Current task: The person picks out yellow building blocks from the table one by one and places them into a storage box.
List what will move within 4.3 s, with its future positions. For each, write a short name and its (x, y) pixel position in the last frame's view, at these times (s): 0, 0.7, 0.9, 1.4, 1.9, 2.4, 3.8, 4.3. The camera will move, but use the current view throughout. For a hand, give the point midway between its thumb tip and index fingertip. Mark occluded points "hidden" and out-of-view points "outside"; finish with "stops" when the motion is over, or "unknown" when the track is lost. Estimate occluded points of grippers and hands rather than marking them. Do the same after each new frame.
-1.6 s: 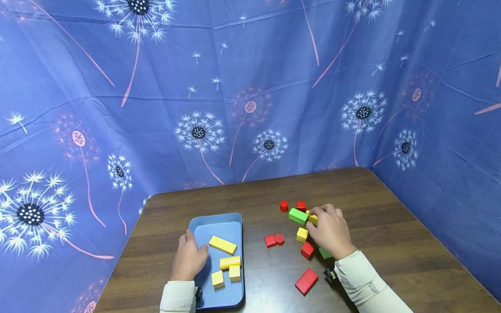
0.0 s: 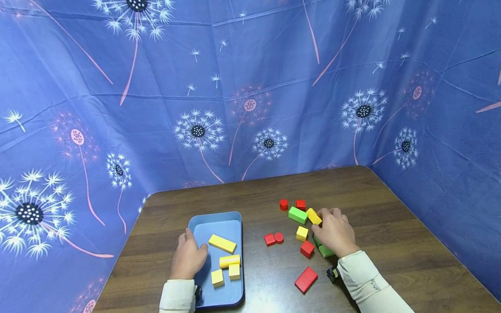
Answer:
yellow cylinder block: hidden hidden hidden hidden (324, 215) (323, 212) (312, 212) (308, 212)
right hand: (322, 221) (323, 223) (323, 223) (324, 223) (326, 219) (329, 212) (317, 211) (311, 211)

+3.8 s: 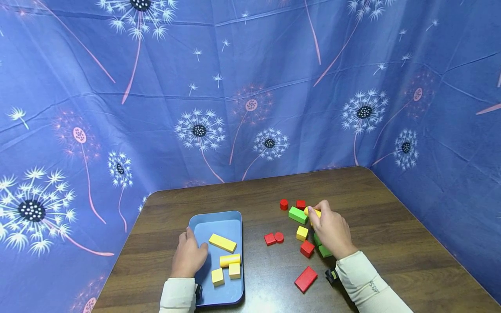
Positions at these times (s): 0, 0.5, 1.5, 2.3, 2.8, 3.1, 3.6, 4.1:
yellow cylinder block: (312, 212) (308, 212) (293, 213) (283, 216) (273, 219) (266, 222) (254, 225) (247, 232)
right hand: (318, 211) (312, 211) (301, 216) (290, 220) (280, 224) (274, 226) (264, 229) (256, 234)

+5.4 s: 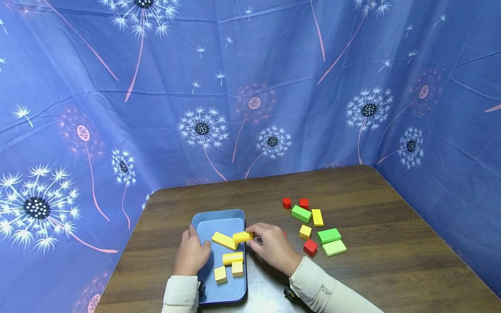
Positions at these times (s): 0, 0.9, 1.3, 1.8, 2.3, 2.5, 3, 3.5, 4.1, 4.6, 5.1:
yellow cylinder block: (243, 237) (239, 240) (238, 241) (236, 242) (234, 243) (233, 244) (233, 245) (233, 245) (233, 246) stops
right hand: (251, 240) (247, 241) (245, 242) (243, 243) stops

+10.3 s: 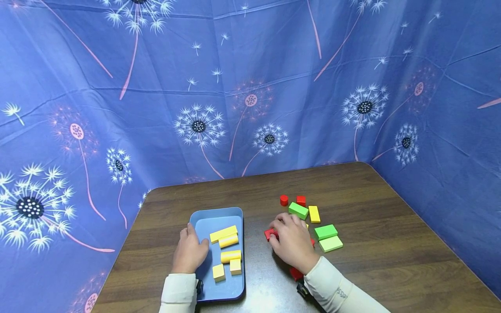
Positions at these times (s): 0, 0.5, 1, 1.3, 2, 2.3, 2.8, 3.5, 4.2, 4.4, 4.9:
right hand: (276, 234) (284, 232) (288, 230) (290, 230) (295, 228) (297, 227) (298, 226) (301, 225) (302, 227) (301, 227) (300, 223)

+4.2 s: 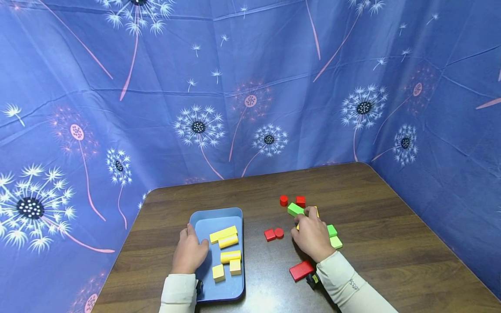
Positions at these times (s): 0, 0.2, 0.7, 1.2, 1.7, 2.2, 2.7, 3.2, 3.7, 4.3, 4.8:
yellow cube block: (298, 227) (298, 226) (297, 225) (298, 221) (299, 219) (298, 218) (295, 219) (286, 215) (275, 216) (260, 228) (250, 237)
right hand: (301, 228) (301, 227) (299, 223) (297, 219) (298, 218) (296, 218) (293, 219) (289, 217) (277, 218) (261, 229) (250, 240)

